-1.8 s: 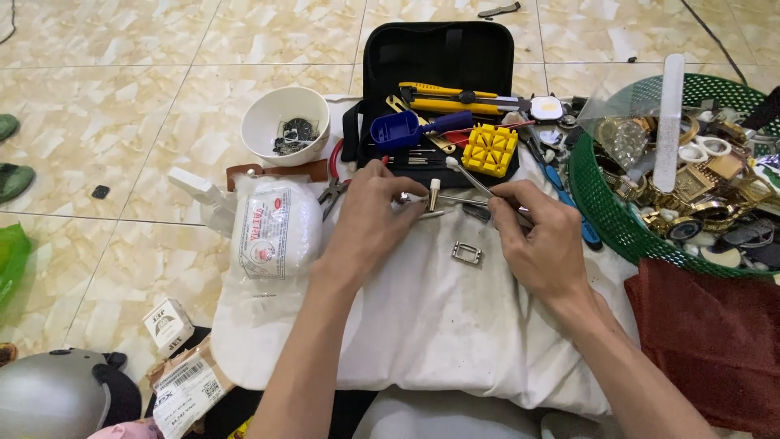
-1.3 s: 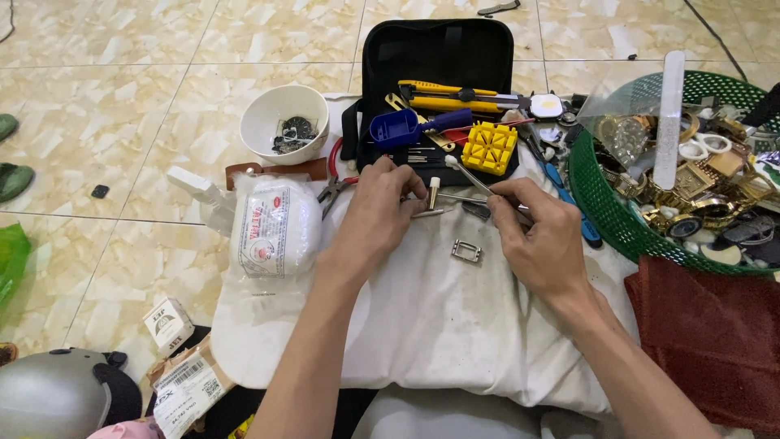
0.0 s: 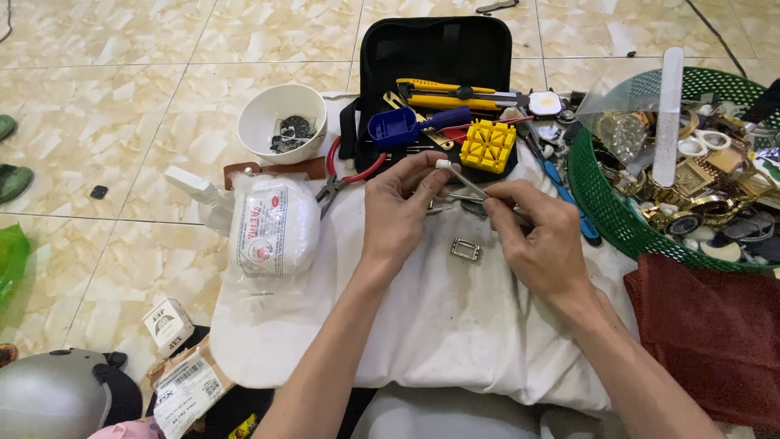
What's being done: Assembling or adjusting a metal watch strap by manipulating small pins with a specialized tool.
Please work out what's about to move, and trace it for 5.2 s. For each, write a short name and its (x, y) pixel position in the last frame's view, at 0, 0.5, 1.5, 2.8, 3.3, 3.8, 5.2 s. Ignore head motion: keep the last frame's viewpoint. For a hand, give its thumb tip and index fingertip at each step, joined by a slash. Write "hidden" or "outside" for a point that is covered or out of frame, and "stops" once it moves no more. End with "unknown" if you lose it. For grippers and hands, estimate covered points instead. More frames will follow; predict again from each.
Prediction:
metal tweezers with cotton tip: (480, 193) (492, 182) (481, 191) (480, 193) (484, 191) (489, 185) (482, 191)
left hand: (449, 172)/(449, 155) (440, 173)/(440, 153) (445, 180)/(438, 164) (447, 181)/(443, 162) (443, 176)/(439, 158) (442, 177)/(441, 160) (449, 184)/(433, 151)
right hand: (492, 197)/(482, 193) (507, 189)/(498, 185) (491, 195)/(482, 191) (488, 198)/(482, 193) (493, 193)/(485, 189) (500, 190)/(493, 185) (490, 194)/(484, 188)

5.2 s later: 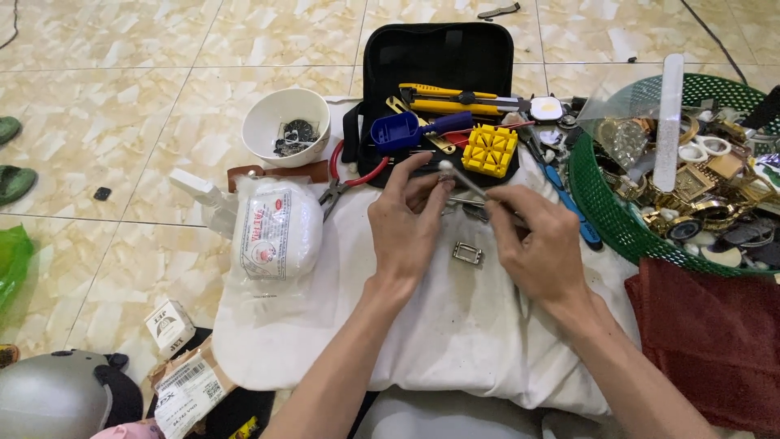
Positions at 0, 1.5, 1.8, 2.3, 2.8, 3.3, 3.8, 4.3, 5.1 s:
small silver strap link: (444, 177) (437, 170) (439, 170) (413, 162) (406, 197) hidden hidden hidden hidden
left hand: (449, 187)/(433, 155) (432, 170)/(446, 161) (430, 169)/(444, 163) (400, 160)/(418, 156) (398, 194)/(400, 187) (396, 201)/(414, 189) (386, 199)/(402, 191) (374, 205)/(410, 201) (375, 206)/(414, 206)

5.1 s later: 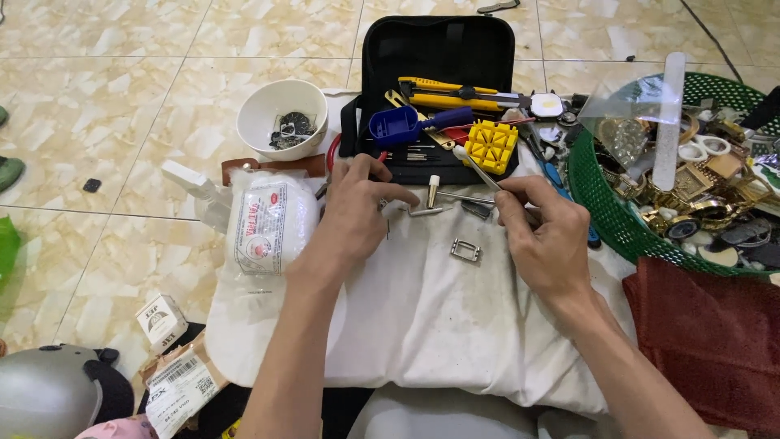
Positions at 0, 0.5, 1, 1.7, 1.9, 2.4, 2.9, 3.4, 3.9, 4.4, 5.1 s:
metal tweezers with cotton tip: (491, 183) (492, 181) (492, 183) (494, 184) (494, 182) (495, 184) (487, 191) (486, 190) (494, 199) (496, 202) (497, 206)
rectangular silver watch case: (464, 250) (464, 250) (464, 250) (464, 252) (460, 225) (448, 157) (445, 158) (449, 157) (452, 188) (460, 193) (462, 197)
left hand: (375, 202)/(414, 203) (370, 209)/(409, 210) (425, 219)/(424, 211) (461, 269)/(456, 248) (467, 246)/(464, 227) (450, 165)/(445, 151) (452, 160)/(452, 141) (450, 156)/(454, 144) (454, 168)/(461, 166) (457, 175)/(463, 171) (460, 179)/(465, 173)
right hand: (502, 192)/(495, 188) (508, 191)/(498, 188) (505, 192)/(498, 189) (505, 194)/(499, 191) (508, 191)/(500, 189) (509, 189)/(499, 190) (503, 197)/(492, 194) (497, 195)/(493, 194) (512, 197)/(500, 199) stops

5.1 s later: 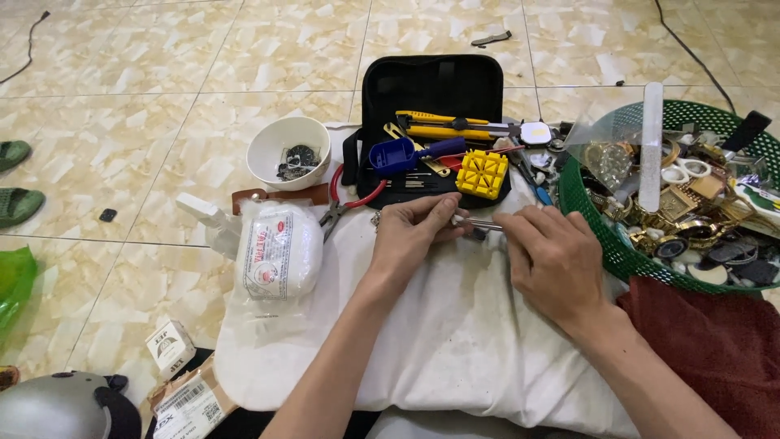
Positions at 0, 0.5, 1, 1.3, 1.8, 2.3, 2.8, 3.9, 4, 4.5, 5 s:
rectangular silver watch case: (458, 217) (463, 216) (463, 218) (462, 216) (461, 214) (460, 217) (465, 213) (460, 208) (458, 206) (460, 199) (469, 200)
left hand: (456, 200)/(461, 194) (467, 219)/(466, 193) (464, 223)/(466, 199) (453, 215)/(468, 199) (457, 209)/(469, 195) (452, 208)/(466, 196) (456, 219)/(468, 195) (452, 209)/(463, 190) (450, 208)/(462, 189) (454, 204)/(462, 177) (462, 212)/(468, 174)
right hand: (508, 221)/(495, 220) (509, 220)/(496, 219) (506, 221)/(492, 219) (505, 220)/(493, 218) (504, 226)/(491, 226) (501, 226)/(489, 227) (506, 220)/(494, 222) (495, 224)/(483, 218) (495, 222)/(483, 216) (500, 217)/(491, 210) (507, 212)/(493, 204)

